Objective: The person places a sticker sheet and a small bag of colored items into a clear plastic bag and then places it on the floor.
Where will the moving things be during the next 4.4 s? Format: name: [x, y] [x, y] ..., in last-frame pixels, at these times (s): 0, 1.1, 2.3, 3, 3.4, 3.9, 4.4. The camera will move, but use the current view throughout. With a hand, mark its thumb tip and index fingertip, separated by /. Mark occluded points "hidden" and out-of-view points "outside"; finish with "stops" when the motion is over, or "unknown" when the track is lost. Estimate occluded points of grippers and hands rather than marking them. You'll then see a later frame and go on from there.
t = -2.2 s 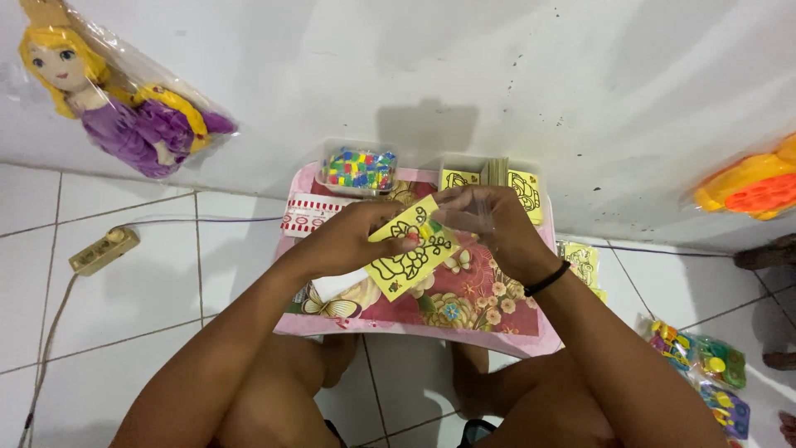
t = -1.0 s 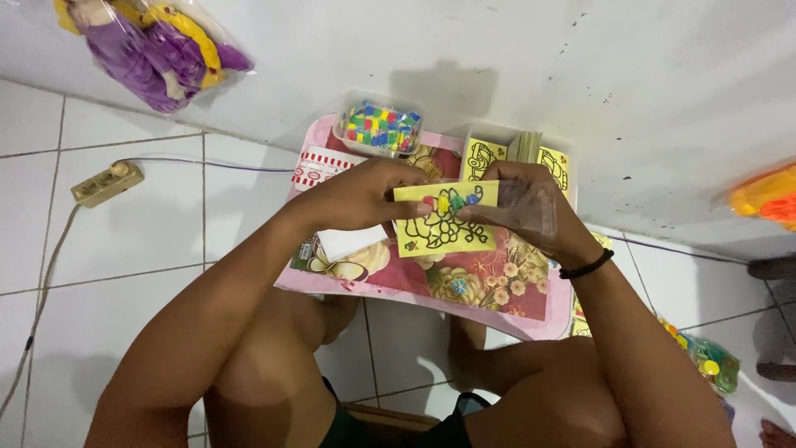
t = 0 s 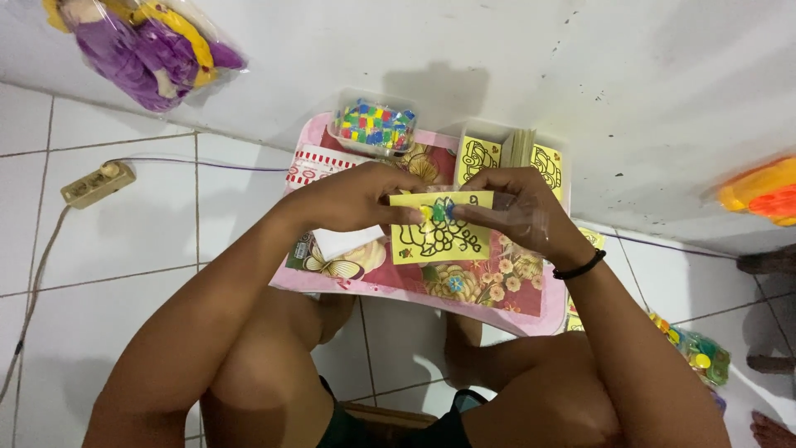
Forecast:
yellow sticker sheet with grape drawing: [440, 228] [437, 234] [401, 150] [388, 150] [394, 154] [406, 181] [423, 193]
small bag of colored items: [435, 214] [434, 219] [393, 143] [380, 143] [385, 147] [399, 171] [416, 183]
clear plastic bag: [470, 225] [466, 229] [427, 134] [412, 134] [419, 139] [434, 171] [453, 184]
left hand: [414, 213]/[433, 196] [427, 226]/[437, 204] [380, 146]/[391, 139] [367, 147]/[380, 139] [370, 149]/[384, 141] [383, 171]/[400, 160] [405, 184]/[420, 172]
right hand: [460, 212]/[458, 200] [454, 220]/[454, 213] [439, 207]/[436, 182] [441, 178]/[447, 180] [467, 161]/[465, 162] [517, 154]/[518, 149] [528, 173]/[522, 166]

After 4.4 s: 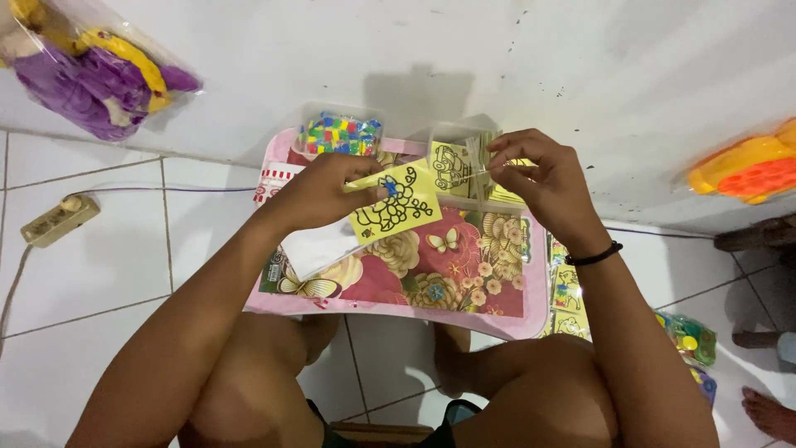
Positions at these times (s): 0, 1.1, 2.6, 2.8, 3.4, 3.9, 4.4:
yellow sticker sheet with grape drawing: [394, 200] [404, 211] [415, 199] [416, 199] [413, 191] [411, 170] [426, 181]
small bag of colored items: [387, 190] [396, 197] [403, 186] [404, 186] [399, 181] [391, 177] [409, 191]
clear plastic bag: [423, 189] [424, 200] [435, 182] [436, 182] [433, 170] [419, 143] [430, 155]
left hand: [375, 193]/[391, 180] [385, 200]/[401, 188] [397, 181]/[405, 180] [396, 182]/[406, 176] [390, 181]/[401, 172] [393, 175]/[396, 162] [406, 192]/[410, 171]
right hand: [494, 172]/[488, 165] [458, 201]/[447, 188] [519, 121]/[435, 180] [517, 126]/[428, 181] [552, 105]/[489, 122] [456, 158]/[451, 161] [445, 171]/[443, 171]

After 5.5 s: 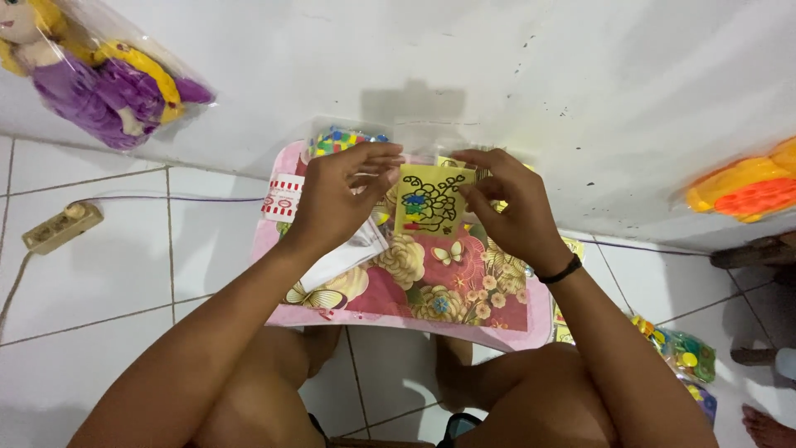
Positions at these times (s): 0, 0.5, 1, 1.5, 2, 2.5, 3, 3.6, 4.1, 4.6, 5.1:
yellow sticker sheet with grape drawing: [433, 202] [428, 205] [438, 216] [433, 227] [456, 214] [568, 226] [609, 280] [544, 258] [546, 255] hidden hidden
small bag of colored items: [414, 209] [412, 212] [422, 227] [418, 238] [442, 226] [550, 234] [596, 280] [534, 259] hidden hidden hidden
clear plastic bag: [433, 193] [428, 202] [436, 216] [432, 227] [454, 213] [567, 226] [609, 280] [544, 258] [546, 255] hidden hidden
left hand: [396, 176]/[401, 149] [395, 181]/[402, 169] [397, 190]/[400, 172] [407, 194]/[415, 175] [411, 190]/[414, 172] [486, 249]/[505, 217] [530, 279]/[541, 265] [517, 273]/[528, 267] [497, 264]/[504, 262] [483, 262]/[488, 252] [426, 259]/[424, 244]
right hand: [467, 188]/[458, 151] [463, 187]/[459, 165] [465, 185]/[461, 176] [460, 196]/[457, 166] [488, 212]/[484, 159] [597, 229]/[612, 200] [630, 284]/[635, 282] [561, 256]/[558, 252] [548, 259]/[548, 243] [590, 224]/[584, 218] [471, 238]/[464, 222]

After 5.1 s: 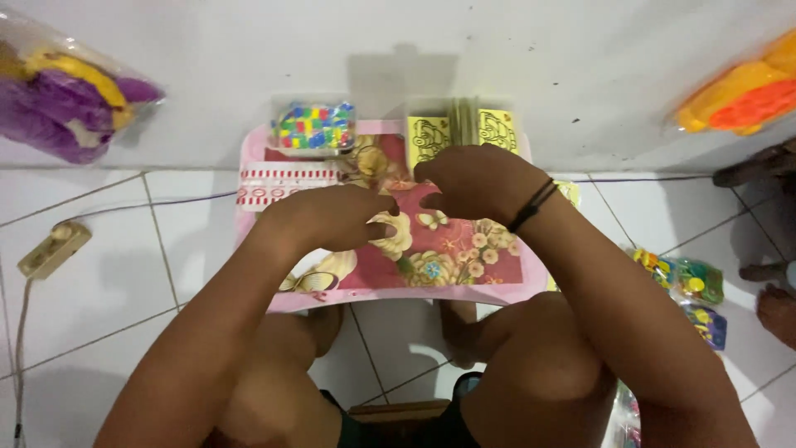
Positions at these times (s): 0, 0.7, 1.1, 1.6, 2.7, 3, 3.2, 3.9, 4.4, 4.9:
clear plastic bag: hidden hidden hidden hidden hidden hidden hidden [337, 258] [334, 255] [350, 244]
stack of clear plastic bags: [308, 259] [319, 233] [316, 235] [310, 258] [310, 266] [308, 265] [309, 266] [302, 265] stops
left hand: [386, 230]/[386, 215] [328, 238]/[342, 234] [325, 236]/[334, 235] [328, 237]/[338, 235] [331, 241]/[339, 235] [334, 243]/[337, 235] [335, 244]/[336, 238] [330, 241]/[334, 233] stops
right hand: [432, 202]/[424, 186] [361, 219]/[362, 211] [364, 220]/[364, 213] [361, 237]/[356, 239] [355, 250]/[361, 242] [350, 246]/[364, 245] [355, 245]/[368, 246] [398, 229]/[370, 234] [394, 244]/[367, 245] [397, 229]/[377, 236]

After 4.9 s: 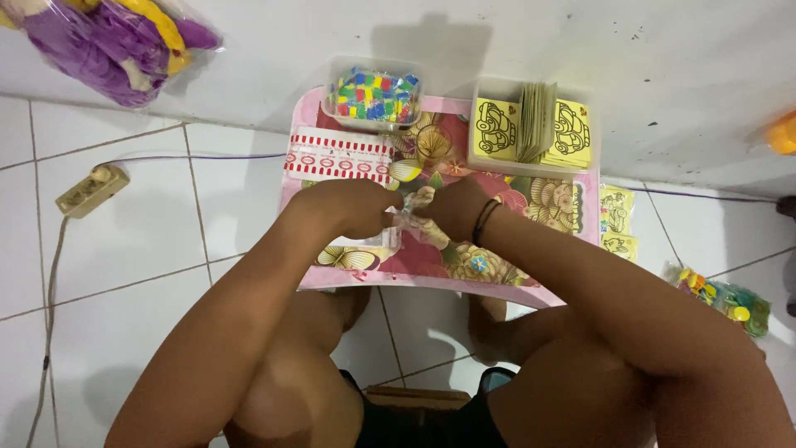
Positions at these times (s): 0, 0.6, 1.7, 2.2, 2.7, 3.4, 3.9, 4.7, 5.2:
clear plastic bag: [405, 224] [445, 200] [456, 178] [453, 164] [462, 166] [459, 164] [465, 164] [451, 157] [450, 165]
yellow sticker sheet with flower drawing: hidden hidden hidden hidden hidden [542, 116] [566, 116] [562, 89] [546, 102]
left hand: [392, 217]/[395, 210] [438, 212]/[447, 181] [444, 176]/[437, 179] [437, 176]/[428, 186] [431, 182]/[422, 181] [433, 179]/[421, 180] [437, 182]/[428, 183] [433, 175]/[429, 177] [448, 171]/[412, 189]
right hand: [454, 215]/[429, 218] [489, 182]/[479, 182] [498, 155]/[503, 143] [505, 139]/[501, 144] [529, 142]/[551, 136] [552, 136]/[560, 129] [588, 109]/[591, 99] [606, 104]/[647, 54] [585, 116]/[626, 58]

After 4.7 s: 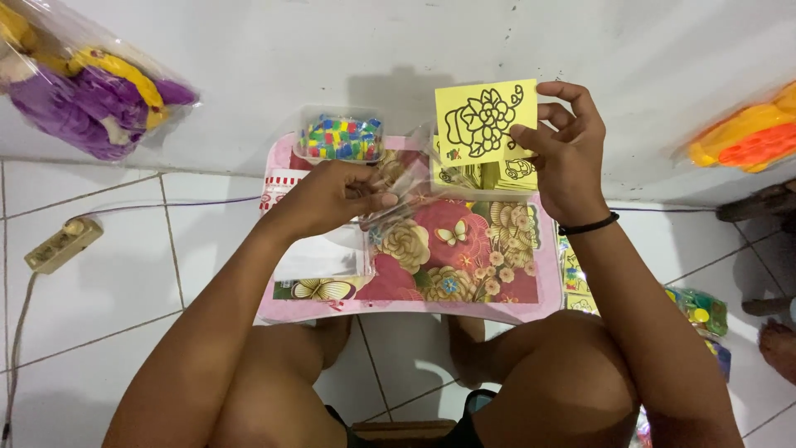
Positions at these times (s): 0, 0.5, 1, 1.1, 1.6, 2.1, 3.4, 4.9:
clear plastic bag: [400, 184] [397, 191] [412, 173] [424, 158] [441, 173] [441, 175] [439, 191] [434, 194]
yellow sticker sheet with flower drawing: [485, 122] [471, 133] [448, 164] [444, 169] [428, 187] [428, 188] [421, 210] [418, 212]
left hand: [386, 201]/[384, 204] [396, 196]/[367, 214] [397, 198]/[399, 213] [401, 200]/[406, 211] [418, 199]/[425, 198] [417, 199]/[425, 199] [421, 205]/[425, 208] [412, 209]/[422, 198]
right hand: [521, 131]/[546, 91] [503, 142]/[526, 95] [482, 159]/[491, 110] [473, 162]/[484, 115] [469, 162]/[471, 146] [472, 156]/[469, 140] [450, 187]/[454, 182] [448, 188]/[445, 185]

